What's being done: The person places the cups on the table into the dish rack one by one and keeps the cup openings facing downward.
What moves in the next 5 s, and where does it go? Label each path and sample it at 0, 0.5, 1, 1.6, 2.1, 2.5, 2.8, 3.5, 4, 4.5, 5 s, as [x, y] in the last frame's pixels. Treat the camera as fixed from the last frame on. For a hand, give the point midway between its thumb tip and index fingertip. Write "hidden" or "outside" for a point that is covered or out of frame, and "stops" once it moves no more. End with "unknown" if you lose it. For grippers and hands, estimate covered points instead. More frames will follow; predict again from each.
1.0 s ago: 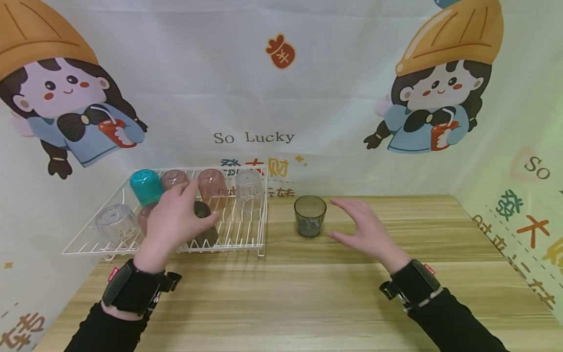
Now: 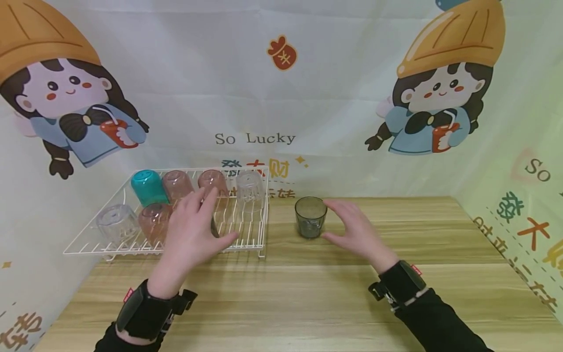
smoky green glass cup: [311, 217] [311, 217] [311, 217] [311, 217] [310, 217] [311, 218] [315, 219] [316, 216] [318, 210] [321, 202] [320, 201]
left hand: [226, 209] [239, 215] [253, 222] [267, 226] [275, 229] [279, 231] [283, 229] [285, 225] [285, 216] [282, 211] [282, 209]
right hand: [314, 215] [310, 214] [305, 215] [298, 216] [298, 218] [302, 220] [306, 220] [310, 217] [316, 215] [322, 211] [322, 211]

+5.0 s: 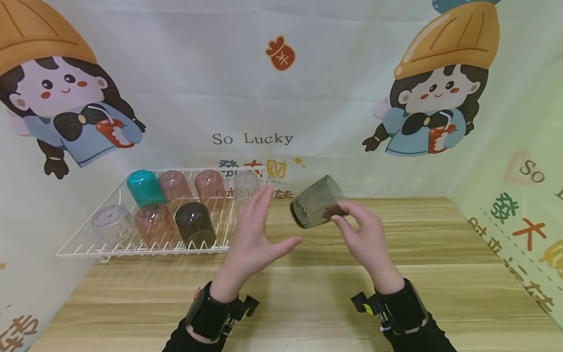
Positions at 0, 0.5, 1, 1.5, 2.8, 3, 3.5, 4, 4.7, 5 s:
smoky green glass cup: [318, 201] [313, 205] [306, 208] [303, 210] [300, 212] [301, 212] [289, 208] [273, 204] [255, 203] [251, 204]
left hand: [279, 209] [281, 208] [285, 209] [288, 212] [286, 213] [285, 213] [273, 209] [259, 205] [244, 203] [241, 203]
right hand: [320, 212] [318, 213] [313, 216] [311, 218] [318, 214] [321, 213] [328, 211] [333, 213] [333, 222] [334, 225]

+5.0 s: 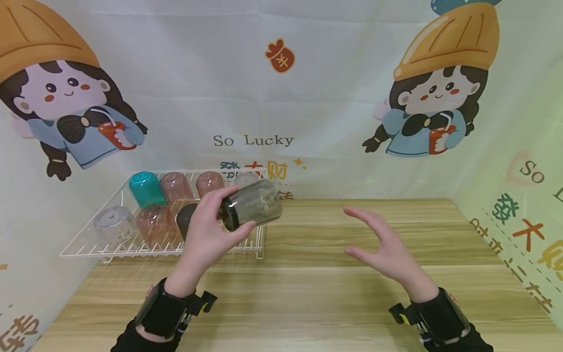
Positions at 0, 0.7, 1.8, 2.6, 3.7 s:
smoky green glass cup: [252, 205] [240, 208] [236, 210] [238, 217] [239, 222]
left hand: [242, 204] [232, 204] [230, 201] [238, 205] [243, 212]
right hand: [334, 226] [337, 234] [344, 236] [352, 228] [365, 221]

